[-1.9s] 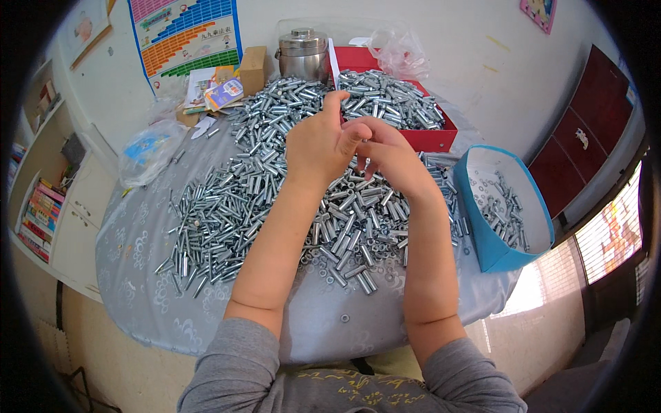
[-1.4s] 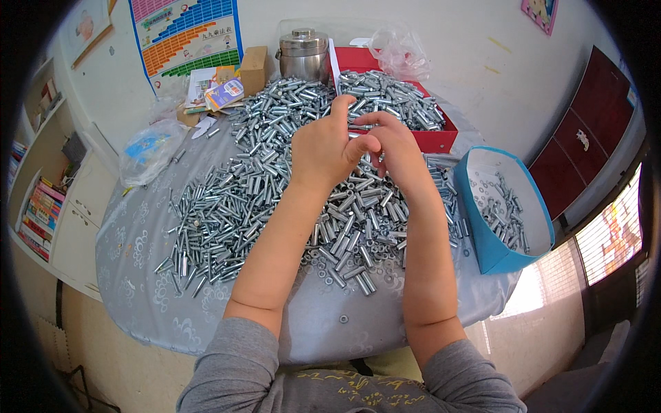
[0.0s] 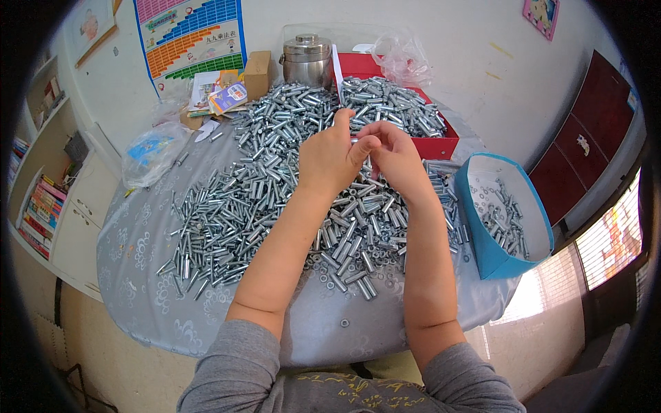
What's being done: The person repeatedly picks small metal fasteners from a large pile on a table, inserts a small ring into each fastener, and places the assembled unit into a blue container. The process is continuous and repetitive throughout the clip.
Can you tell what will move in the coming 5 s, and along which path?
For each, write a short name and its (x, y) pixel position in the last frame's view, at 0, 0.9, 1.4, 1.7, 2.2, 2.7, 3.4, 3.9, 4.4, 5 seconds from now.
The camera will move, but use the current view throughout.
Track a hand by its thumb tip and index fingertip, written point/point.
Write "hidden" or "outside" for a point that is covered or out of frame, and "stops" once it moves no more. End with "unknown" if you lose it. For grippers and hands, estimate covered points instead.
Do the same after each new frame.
silver sleeve anchor bolt: (357, 139) (358, 139) (353, 138) hidden hidden hidden (338, 133) (351, 137) hidden hidden
left hand: (376, 137)/(349, 116) (384, 144)/(347, 126) (373, 135)/(345, 121) (374, 135)/(347, 124) (368, 132)/(344, 123) (367, 132)/(342, 125) (362, 129)/(339, 132) (368, 136)/(348, 134) (310, 119)/(292, 128) (343, 116)/(333, 141)
right hand: (361, 136)/(360, 136) (364, 142)/(360, 146) (368, 129)/(359, 131) (366, 134)/(357, 136) (355, 139)/(350, 143) (368, 136)/(361, 142) (383, 140)/(386, 140) (355, 157)/(355, 151) (379, 149)/(381, 139) (488, 219)/(496, 222)

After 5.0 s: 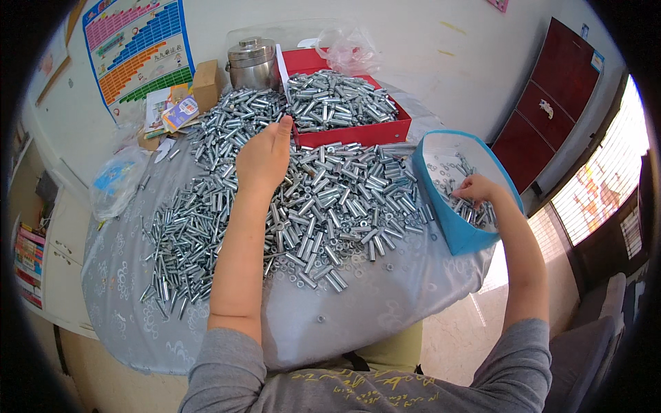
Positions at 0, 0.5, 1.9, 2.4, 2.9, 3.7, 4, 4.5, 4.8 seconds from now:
silver sleeve anchor bolt: hidden hidden (281, 137) (288, 143) (299, 126) (303, 132) (304, 131) (308, 133) hidden
small metal nut: hidden hidden (309, 134) (290, 142) hidden hidden hidden hidden hidden
left hand: (286, 118)/(282, 142) (288, 114)/(292, 133) (230, 126)/(287, 125) (240, 120)/(268, 100) (297, 136)/(260, 95) (298, 142)/(268, 91) (307, 135)/(267, 92) (315, 138)/(279, 91) (307, 139)/(280, 93)
right hand: (453, 195)/(462, 196) (449, 187)/(463, 189) (303, 144)/(305, 131) (295, 132)/(293, 129) (299, 130)/(301, 137) (311, 134)/(309, 141) (312, 129)/(315, 141) (315, 126)/(312, 135) (314, 123)/(312, 127)

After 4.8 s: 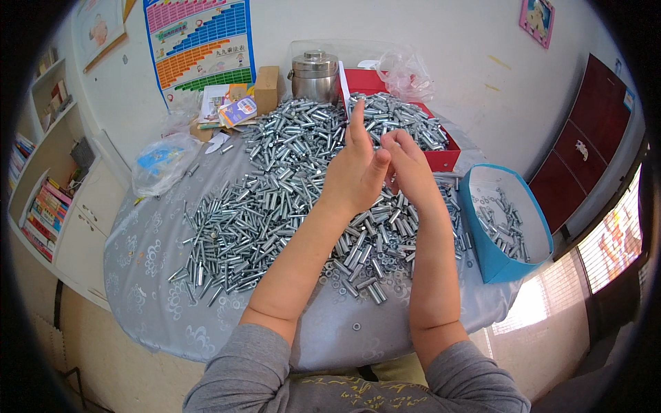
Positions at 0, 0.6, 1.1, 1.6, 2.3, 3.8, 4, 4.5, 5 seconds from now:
left hand: (387, 153)/(355, 108) (393, 153)/(358, 110) (379, 145)/(352, 113) (383, 146)/(353, 115) (384, 142)/(353, 117) (377, 143)/(347, 113) (380, 144)/(347, 116) (381, 143)/(348, 117) (364, 146)/(323, 139)
right hand: (383, 141)/(378, 145) (381, 149)/(370, 150) (381, 146)/(370, 151) (385, 145)/(381, 151) (388, 149)/(384, 143) (367, 146)/(359, 157) (370, 148)/(366, 156) (369, 159)/(366, 163) (395, 158)/(404, 159)

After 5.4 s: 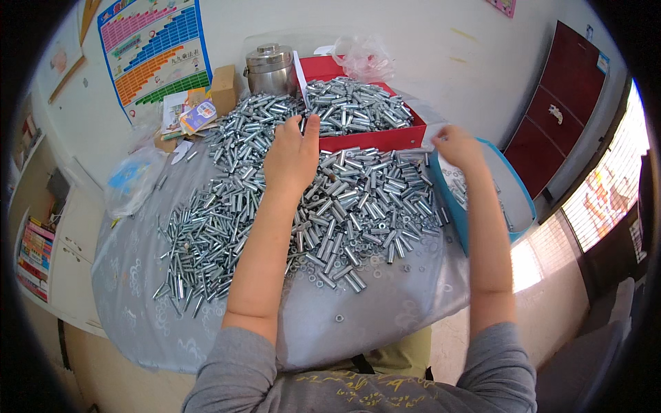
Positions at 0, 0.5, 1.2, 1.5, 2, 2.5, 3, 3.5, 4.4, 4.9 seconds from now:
silver sleeve anchor bolt: (304, 123) (309, 123) (318, 124) (349, 134) hidden hidden hidden hidden hidden hidden
left hand: (316, 116)/(295, 119) (318, 115)/(312, 125) (285, 116)/(326, 106) (281, 108)/(304, 103) (280, 106)/(304, 103) (291, 107)/(314, 106) (286, 107)/(309, 106) (293, 111)/(317, 109) (297, 110)/(321, 110) (311, 109)/(301, 98)
right hand: (432, 138)/(439, 138) (457, 186)/(465, 190) (332, 123)/(320, 121) (352, 114)/(338, 121) (351, 153)/(358, 152) (352, 227)/(366, 219) (349, 156)/(344, 142) (463, 154)/(466, 144) (469, 171)/(474, 182) (314, 127)/(308, 134)

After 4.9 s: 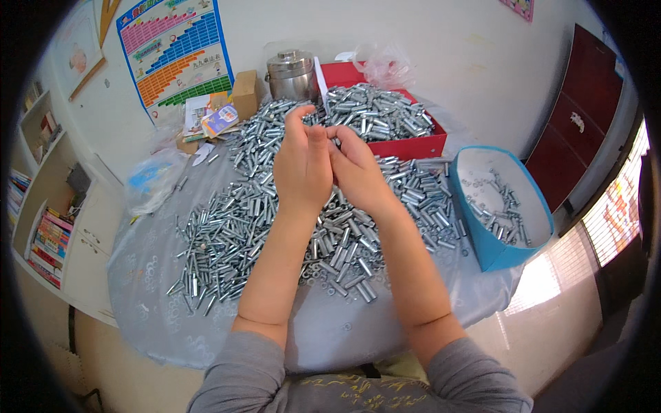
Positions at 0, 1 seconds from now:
left hand: (316, 122)/(309, 110) (343, 133)/(322, 120)
right hand: (322, 139)/(317, 145) (341, 148)/(331, 153)

